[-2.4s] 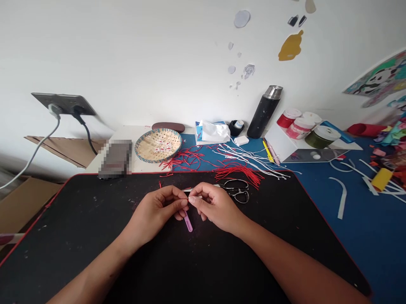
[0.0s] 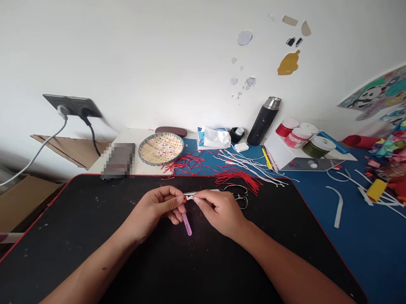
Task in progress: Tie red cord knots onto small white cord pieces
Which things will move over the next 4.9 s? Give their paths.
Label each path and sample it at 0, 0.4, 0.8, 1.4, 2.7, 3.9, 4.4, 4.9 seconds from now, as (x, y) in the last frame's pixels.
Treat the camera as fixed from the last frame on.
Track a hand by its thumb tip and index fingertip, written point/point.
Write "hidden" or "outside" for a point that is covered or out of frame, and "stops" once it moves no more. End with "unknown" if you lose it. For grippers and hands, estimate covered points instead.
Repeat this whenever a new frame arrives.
small white cord piece with red cord knot: (188, 198) (188, 196) (188, 196) (186, 201) (182, 198) (179, 198) stops
left hand: (188, 197)/(184, 202) (186, 194)/(183, 198) (186, 193)/(183, 198) (193, 205)/(189, 202) (189, 200)/(189, 200) (184, 194)/(183, 198) stops
right hand: (197, 198)/(190, 203) (196, 198)/(187, 199) (195, 198)/(188, 199) (194, 199)/(190, 205) (188, 202)/(187, 212) (187, 208)/(188, 218) stops

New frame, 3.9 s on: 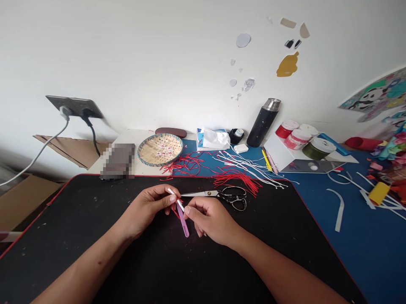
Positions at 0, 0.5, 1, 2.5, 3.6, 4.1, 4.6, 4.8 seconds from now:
small white cord piece with red cord knot: (176, 199) (176, 198) (176, 198) (179, 202) (169, 189) (164, 186) (161, 183) (163, 185)
pink tweezers: (183, 222) (183, 222) (183, 222) (183, 222) (183, 222) (178, 212) (182, 204) (187, 213)
left hand: (181, 195)/(180, 199) (181, 195)/(181, 199) (181, 195)/(180, 199) (184, 207)/(186, 205) (172, 188)/(174, 190) (167, 184)/(167, 188) (164, 182)/(165, 185) (168, 183)/(169, 186)
right hand: (184, 209)/(186, 219) (181, 210)/(185, 219) (181, 208)/(185, 218) (184, 207)/(186, 219) (183, 212)/(187, 222) (171, 228)/(179, 215) (187, 215)/(186, 212) (185, 212)/(188, 210)

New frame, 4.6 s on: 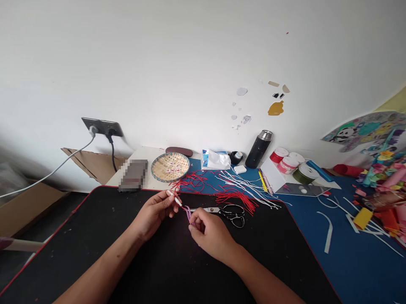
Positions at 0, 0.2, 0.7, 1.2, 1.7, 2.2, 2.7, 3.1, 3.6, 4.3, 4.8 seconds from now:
small white cord piece with red cord knot: (174, 198) (176, 200) (178, 200) (179, 201) (181, 202) (181, 202) (176, 198) (177, 199) (190, 217) (194, 225) (184, 206)
pink tweezers: (190, 217) (195, 225) (195, 223) (188, 231) (195, 234) (178, 232) (179, 236) (193, 231) (199, 213) (208, 213) (209, 210)
left hand: (177, 197)/(177, 200) (180, 198)/(180, 201) (180, 199)/(180, 198) (180, 199)/(181, 199) (181, 200)/(182, 200) (180, 201)/(182, 201) (176, 195)/(176, 199) (179, 196)/(180, 200) (192, 212)/(193, 216) (198, 221)/(196, 225) (184, 205)/(186, 203)
right hand: (193, 228)/(192, 225) (191, 225)/(194, 223) (197, 213)/(191, 214) (189, 229)/(186, 218) (192, 224)/(193, 223) (188, 236)/(178, 231) (178, 240)/(177, 238) (189, 220)/(188, 224) (199, 206)/(196, 213) (206, 200)/(205, 212) (201, 206)/(197, 209)

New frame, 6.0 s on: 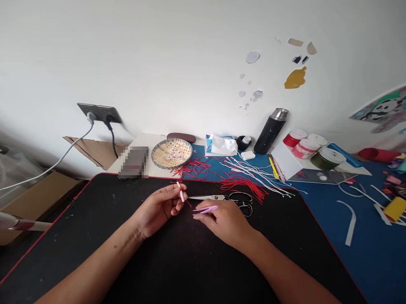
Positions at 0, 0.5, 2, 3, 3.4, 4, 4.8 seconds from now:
small white cord piece with red cord knot: (181, 193) (188, 199) (191, 203) (193, 209) (195, 209) (192, 207) (186, 196)
pink tweezers: (205, 210) (214, 218) (213, 228) (207, 204) (206, 205) (203, 204) (193, 210)
left hand: (183, 189)/(186, 188) (190, 196)/(193, 195) (193, 200)/(197, 199) (198, 207)/(196, 211) (200, 218)/(198, 211) (200, 220)/(195, 211) (192, 207)/(190, 199)
right hand: (195, 215)/(195, 213) (196, 218)/(194, 207) (194, 223)/(191, 217) (191, 213)/(195, 224) (195, 210)/(200, 220) (193, 209)/(195, 223) (195, 212)/(192, 218)

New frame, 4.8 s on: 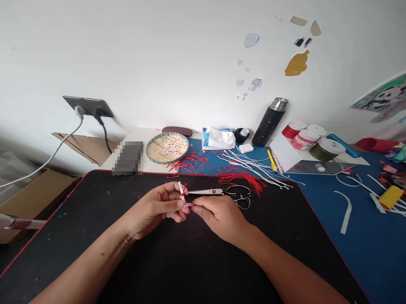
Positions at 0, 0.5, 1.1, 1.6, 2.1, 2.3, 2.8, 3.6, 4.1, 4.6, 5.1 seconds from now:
small white cord piece with red cord knot: (182, 192) (183, 192) (185, 196) (181, 190) (186, 192) (186, 193) (191, 201) (189, 201) (186, 198) (186, 200) (187, 201)
pink tweezers: (190, 205) (200, 225) (200, 238) (194, 217) (202, 209) (203, 204) (205, 195) (199, 196) (192, 203) (200, 216) (199, 231)
left hand: (188, 202)/(186, 194) (189, 200)/(186, 195) (194, 206)/(189, 200) (188, 197)/(184, 191) (190, 198)/(189, 195) (191, 199)/(189, 197) (196, 209)/(195, 208) (194, 208)/(193, 203) (189, 199)/(189, 197) (190, 198)/(188, 198) (189, 201)/(190, 203)
right hand: (192, 207)/(189, 213) (189, 209)/(191, 222) (187, 209)/(195, 224) (191, 209)/(187, 200) (194, 208)/(186, 206) (195, 204)/(187, 207) (195, 203)/(198, 212) (196, 196)/(198, 210) (194, 205)/(188, 209) (193, 205)/(190, 219) (189, 212)/(189, 226)

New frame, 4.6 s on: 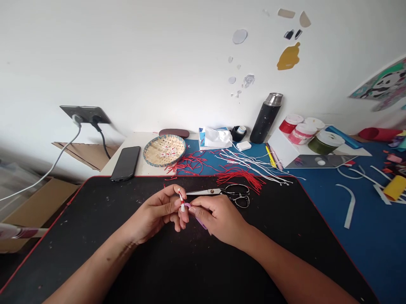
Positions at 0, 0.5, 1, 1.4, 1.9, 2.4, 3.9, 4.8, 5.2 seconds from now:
small white cord piece with red cord knot: (182, 202) (184, 203) (183, 203) (184, 205) (185, 204) (184, 201) (179, 196) (175, 187) (183, 194)
pink tweezers: (197, 217) (197, 233) (198, 231) (200, 234) (199, 236) (202, 227) (202, 225) (198, 218) (194, 223)
left hand: (185, 200)/(184, 200) (185, 203)/(187, 205) (188, 205)/(190, 205) (187, 205)/(191, 207) (187, 204)/(191, 208) (189, 201)/(191, 204) (190, 201)/(185, 206) (180, 192)/(181, 189) (190, 199)/(186, 196)
right hand: (190, 207)/(188, 221) (186, 214)/(187, 228) (187, 213)/(187, 226) (188, 214)/(187, 225) (188, 214)/(187, 226) (190, 211)/(190, 221) (191, 208)/(192, 218) (192, 206)/(193, 208) (194, 199)/(192, 203)

